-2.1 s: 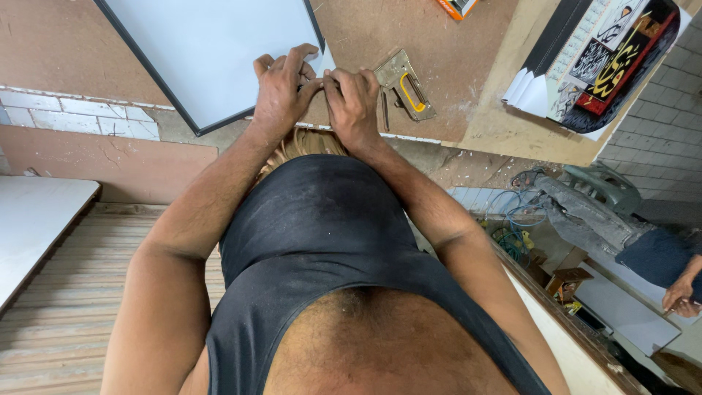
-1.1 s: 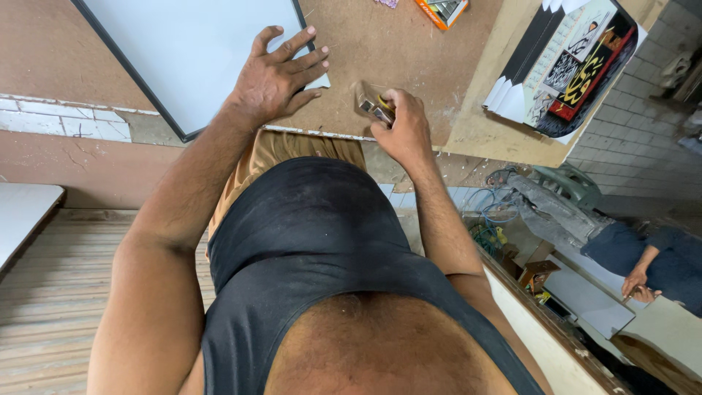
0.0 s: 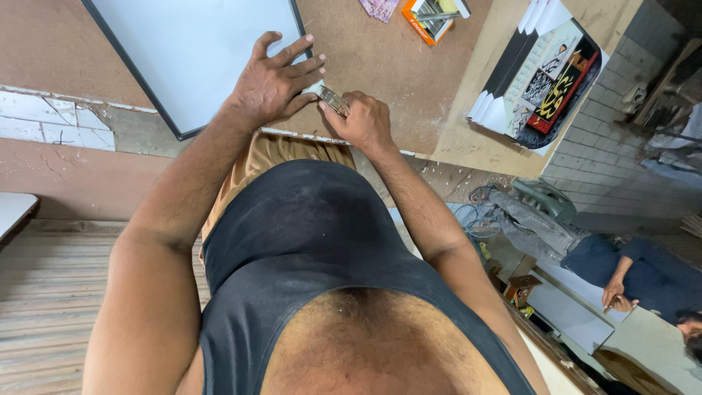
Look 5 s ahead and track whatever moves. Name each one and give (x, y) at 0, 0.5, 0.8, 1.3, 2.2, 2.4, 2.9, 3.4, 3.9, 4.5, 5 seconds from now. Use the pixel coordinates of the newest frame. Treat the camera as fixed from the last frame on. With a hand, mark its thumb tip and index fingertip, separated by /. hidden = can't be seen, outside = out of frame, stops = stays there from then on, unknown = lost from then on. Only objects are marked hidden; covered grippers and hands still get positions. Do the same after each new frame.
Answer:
black-framed mosque picture: (195, 42) (208, 21) (219, 18) (228, 80) (206, 78) (200, 86) (189, 69) outside outside (189, 14) (195, 10)
metal staple gun with yellow grip: (336, 103) (381, 92) (393, 99) (393, 99) hidden hidden hidden (352, 83) (349, 95) (323, 90) (345, 95)
white paper corner protector: (315, 88) (318, 85) (367, 65) (395, 92) (385, 96) (381, 97) outside outside hidden hidden hidden
white paper corner protector: hidden hidden hidden outside (307, 72) (287, 69) (287, 113) (279, 50) (300, 57) (307, 62) (305, 66)
left hand: (317, 101)/(319, 74) (196, 124)/(185, 123) (204, 132)/(193, 129) (267, 87)/(253, 32) (275, 71)/(257, 73) (284, 101)/(268, 75) (266, 138)/(264, 64) (268, 80)/(264, 49) (304, 80)/(298, 69) (310, 85)/(297, 77) (289, 104)/(287, 73)
right hand: (322, 106)/(340, 106) (364, 87)/(388, 85) outside outside (342, 74)/(354, 52) (327, 101)/(342, 60) (286, 81)/(271, 92) (346, 87)/(366, 69) (345, 101)/(362, 98) (318, 96)/(340, 94) (339, 99)/(361, 88)

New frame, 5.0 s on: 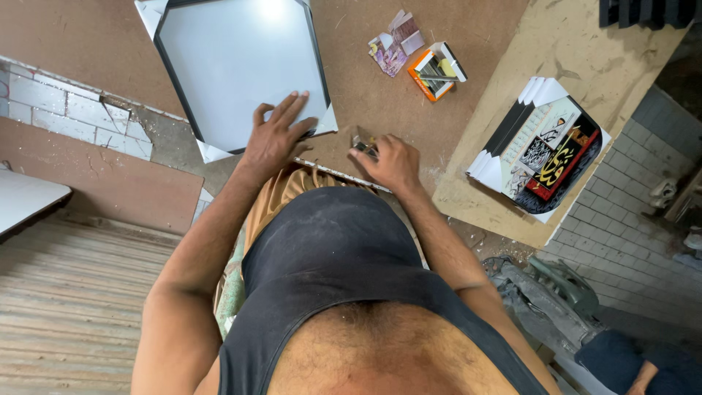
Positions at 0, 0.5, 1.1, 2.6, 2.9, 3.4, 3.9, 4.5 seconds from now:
black-framed mosque picture: (241, 71) (254, 86) outside hidden hidden hidden hidden hidden
metal staple gun with yellow grip: (366, 148) (399, 136) (396, 110) stops
white paper corner protector: hidden (298, 2) outside hidden hidden hidden hidden hidden
white paper corner protector: (327, 122) (341, 77) (139, 106) outside hidden hidden hidden hidden
left hand: (308, 152)/(310, 126) (222, 160)/(209, 148) outside unknown
right hand: (353, 153)/(375, 146) (377, 130)/(396, 117) (168, 70)/(176, 4) outside unknown

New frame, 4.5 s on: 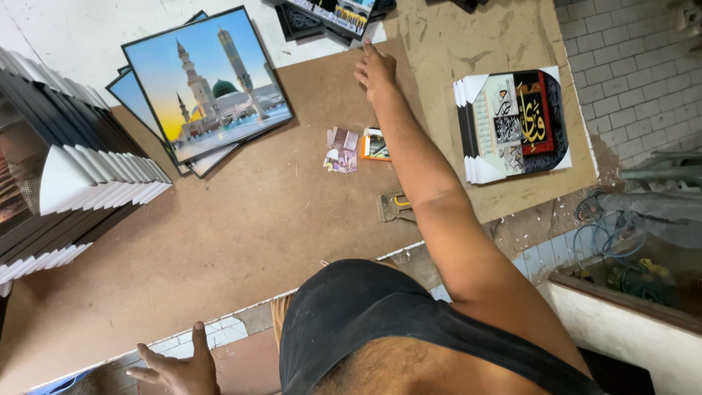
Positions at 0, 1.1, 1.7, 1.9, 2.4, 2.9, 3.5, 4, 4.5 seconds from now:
metal staple gun with yellow grip: (397, 205) (397, 205) (397, 205) (397, 205) (397, 205) (397, 205) (397, 205) (397, 205) (360, 202)
black-framed blue tower picture: (335, 11) (215, 263) (253, 274) (258, 271) (285, 240) (295, 238) (298, 250) (271, 283) (249, 254)
white paper corner protector: hidden hidden (328, 147) (329, 149) (293, 180) (263, 269) (272, 279) (276, 277) (310, 236)
left hand: (202, 325)/(135, 345) (134, 280)/(144, 272) (205, 295)/(190, 289) (214, 296)/(196, 286) (239, 281)/(217, 272) (263, 280)/(214, 276) (272, 297)/(248, 292) (270, 285)/(259, 271) (321, 239)/(309, 240)
right hand: (365, 39)/(366, 46) (329, 226)/(322, 207) (335, 157)/(335, 157) (336, 156)/(338, 156) (321, 178)/(321, 170) (293, 259)/(291, 247) (278, 272)/(276, 263) (263, 252)/(280, 255) (372, 224)/(368, 197)

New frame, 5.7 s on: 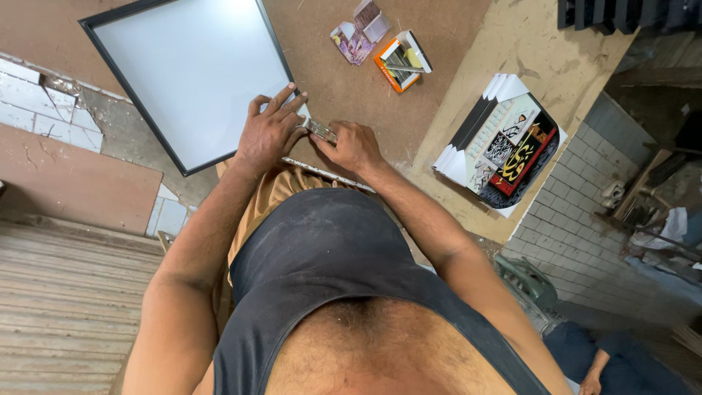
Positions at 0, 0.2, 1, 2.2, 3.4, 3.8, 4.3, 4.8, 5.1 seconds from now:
metal staple gun with yellow grip: (322, 132) (332, 135) (352, 145) (352, 145) (350, 130) (343, 124) (338, 127) (363, 125) (373, 134)
black-framed blue tower picture: (192, 75) (199, 72) (235, 119) (205, 129) (207, 52) (211, 65) (222, 69) (230, 50) (232, 61)
white paper corner protector: (303, 112) (306, 115) (365, 98) (347, 137) outside outside outside outside outside
white paper corner protector: hidden hidden (355, 21) (271, 115) (307, 96) (310, 102) (322, 107) (321, 106) (353, 82)
left hand: (306, 132)/(298, 122) (300, 139)/(296, 119) (214, 127)/(199, 111) (275, 136)/(251, 120) (309, 113)/(303, 104) (309, 126)/(302, 117) (325, 128)/(315, 119) (212, 140)/(206, 134) (198, 161)/(198, 143)
right hand: (314, 137)/(333, 138) (320, 141)/(340, 136) (360, 23)/(363, 19) (304, 135)/(318, 100) (347, 151)/(361, 125) (335, 135)/(358, 138) (328, 132)/(347, 133) (353, 105)/(374, 107) (337, 33)/(355, 21)

